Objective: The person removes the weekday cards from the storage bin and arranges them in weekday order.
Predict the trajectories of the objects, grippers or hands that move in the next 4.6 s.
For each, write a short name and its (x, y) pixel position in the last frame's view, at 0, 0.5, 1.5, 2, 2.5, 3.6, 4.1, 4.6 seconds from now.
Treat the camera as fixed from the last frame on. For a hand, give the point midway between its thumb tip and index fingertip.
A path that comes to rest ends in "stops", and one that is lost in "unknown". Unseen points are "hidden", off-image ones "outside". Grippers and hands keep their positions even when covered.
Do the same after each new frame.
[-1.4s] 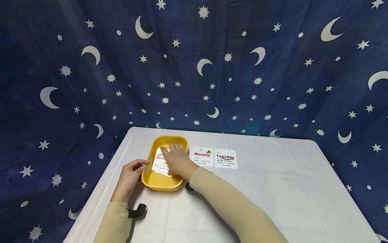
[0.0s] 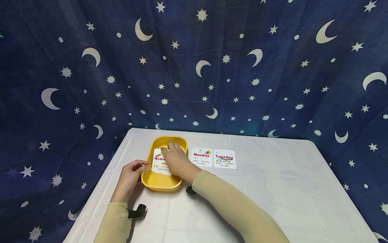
Wednesday flashcard: (163, 162) (163, 162) (162, 164) (165, 163) (168, 160) (189, 160) (200, 162) (213, 164)
right hand: (167, 156) (167, 157) (170, 156) (173, 154) (177, 151) (198, 151) (209, 153) (221, 156)

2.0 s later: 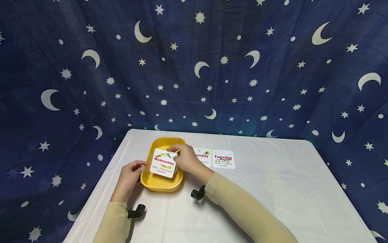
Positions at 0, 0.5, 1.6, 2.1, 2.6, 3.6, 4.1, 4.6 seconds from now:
Wednesday flashcard: (164, 163) (167, 160) (188, 160) (199, 162) (211, 164) (233, 167) (242, 164) (247, 162)
right hand: (172, 154) (176, 152) (197, 151) (208, 154) (220, 156) (240, 158) (249, 156) (252, 155)

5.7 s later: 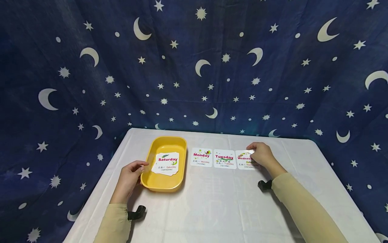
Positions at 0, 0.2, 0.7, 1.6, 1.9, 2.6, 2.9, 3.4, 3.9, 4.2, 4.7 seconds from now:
right hand: (252, 154) (252, 155) (252, 156) (253, 153) (253, 153) (247, 149) (241, 148) (230, 150) (215, 153) (206, 154) (193, 157)

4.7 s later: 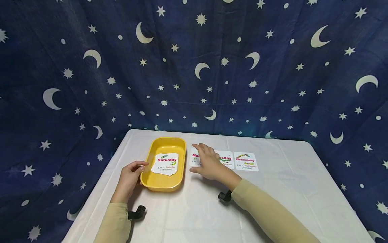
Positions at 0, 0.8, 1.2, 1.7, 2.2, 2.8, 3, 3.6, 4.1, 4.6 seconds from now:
right hand: (192, 157) (177, 159) (169, 161) (164, 163) (160, 162) (162, 164) stops

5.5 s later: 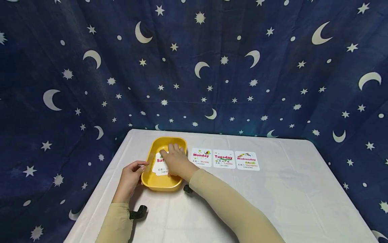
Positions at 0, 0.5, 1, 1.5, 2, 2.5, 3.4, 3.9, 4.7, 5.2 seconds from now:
Saturday flashcard: (166, 163) (166, 164) (167, 164) (166, 165) (164, 166) (166, 163) (181, 163) (193, 165) (216, 172) (231, 177)
right hand: (165, 165) (164, 161) (168, 159) (169, 160) (169, 157) (172, 153) (188, 153) (199, 156) (221, 163) (236, 169)

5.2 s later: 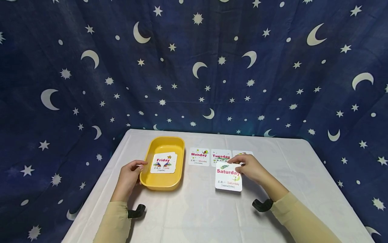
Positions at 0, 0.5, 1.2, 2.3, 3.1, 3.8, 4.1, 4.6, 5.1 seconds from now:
Saturday flashcard: (229, 176) (241, 181) (247, 182) stops
right hand: (234, 168) (247, 173) (252, 176) (253, 174) (254, 164) (253, 167) (251, 164) (238, 160) (221, 155)

